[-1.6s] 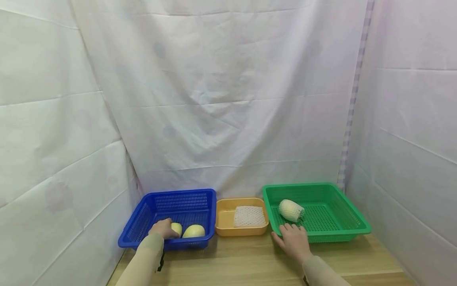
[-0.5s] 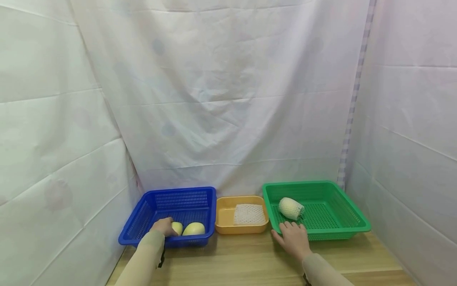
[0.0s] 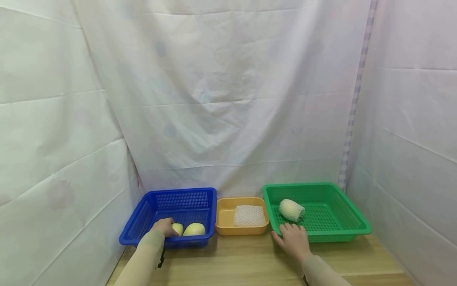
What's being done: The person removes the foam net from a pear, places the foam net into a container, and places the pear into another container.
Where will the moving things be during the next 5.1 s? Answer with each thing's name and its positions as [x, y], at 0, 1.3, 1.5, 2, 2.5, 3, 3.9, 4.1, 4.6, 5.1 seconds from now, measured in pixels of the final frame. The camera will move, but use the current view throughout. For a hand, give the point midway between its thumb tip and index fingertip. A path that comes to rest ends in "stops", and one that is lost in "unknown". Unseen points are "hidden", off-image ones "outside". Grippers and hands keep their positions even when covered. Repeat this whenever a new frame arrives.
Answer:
left hand: [174, 232] [172, 232] [172, 231] [175, 220] [196, 220] [211, 234] stops
right hand: [278, 235] [278, 236] [277, 235] [277, 234] [278, 235] [278, 235] [277, 235] [277, 235] [279, 229] [281, 203]

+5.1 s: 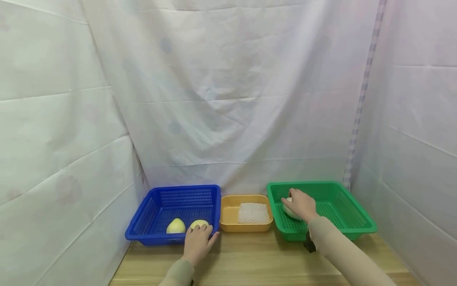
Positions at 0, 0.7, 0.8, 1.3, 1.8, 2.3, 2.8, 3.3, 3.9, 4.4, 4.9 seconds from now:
right hand: [285, 201] [294, 195] [294, 196] [293, 202] [293, 205] [293, 207] [293, 208] [294, 209] [292, 209] [290, 213] [290, 215]

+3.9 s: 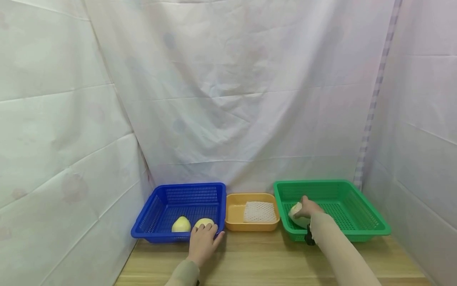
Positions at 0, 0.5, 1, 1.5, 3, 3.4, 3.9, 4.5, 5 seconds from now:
yellow pear: [300, 214] [299, 214] [298, 215] [298, 215] [299, 208] [300, 206] [300, 203] [299, 203] [296, 202]
white foam net sleeve: [301, 216] [300, 216] [299, 216] [299, 216] [299, 208] [300, 207] [300, 204] [299, 204] [296, 203]

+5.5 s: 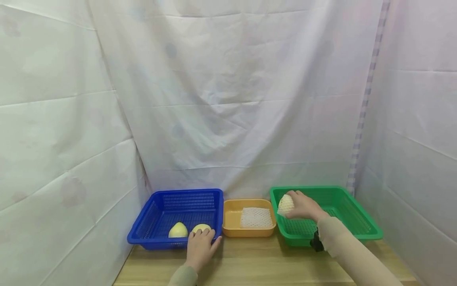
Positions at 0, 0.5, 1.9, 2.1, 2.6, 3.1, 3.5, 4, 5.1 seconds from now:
yellow pear: [288, 205] [285, 205] [276, 210] [274, 211] [270, 215] [267, 221] [262, 228] [258, 237] [255, 256]
white foam net sleeve: [288, 206] [286, 206] [276, 211] [275, 212] [271, 216] [267, 223] [263, 229] [259, 239] [255, 257]
right hand: [286, 207] [282, 206] [273, 212] [272, 213] [268, 216] [264, 222] [260, 230] [256, 241] [253, 261]

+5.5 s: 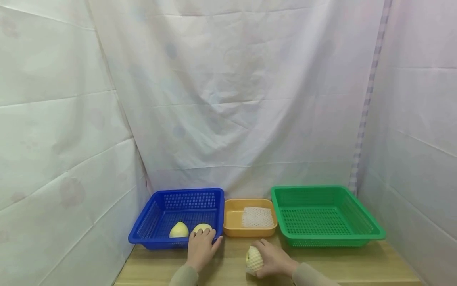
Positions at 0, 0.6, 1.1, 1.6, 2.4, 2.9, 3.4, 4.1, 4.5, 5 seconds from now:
left hand: [218, 240] [219, 239] [218, 239] [221, 234] [243, 249] [245, 259] [250, 260] [254, 261] stops

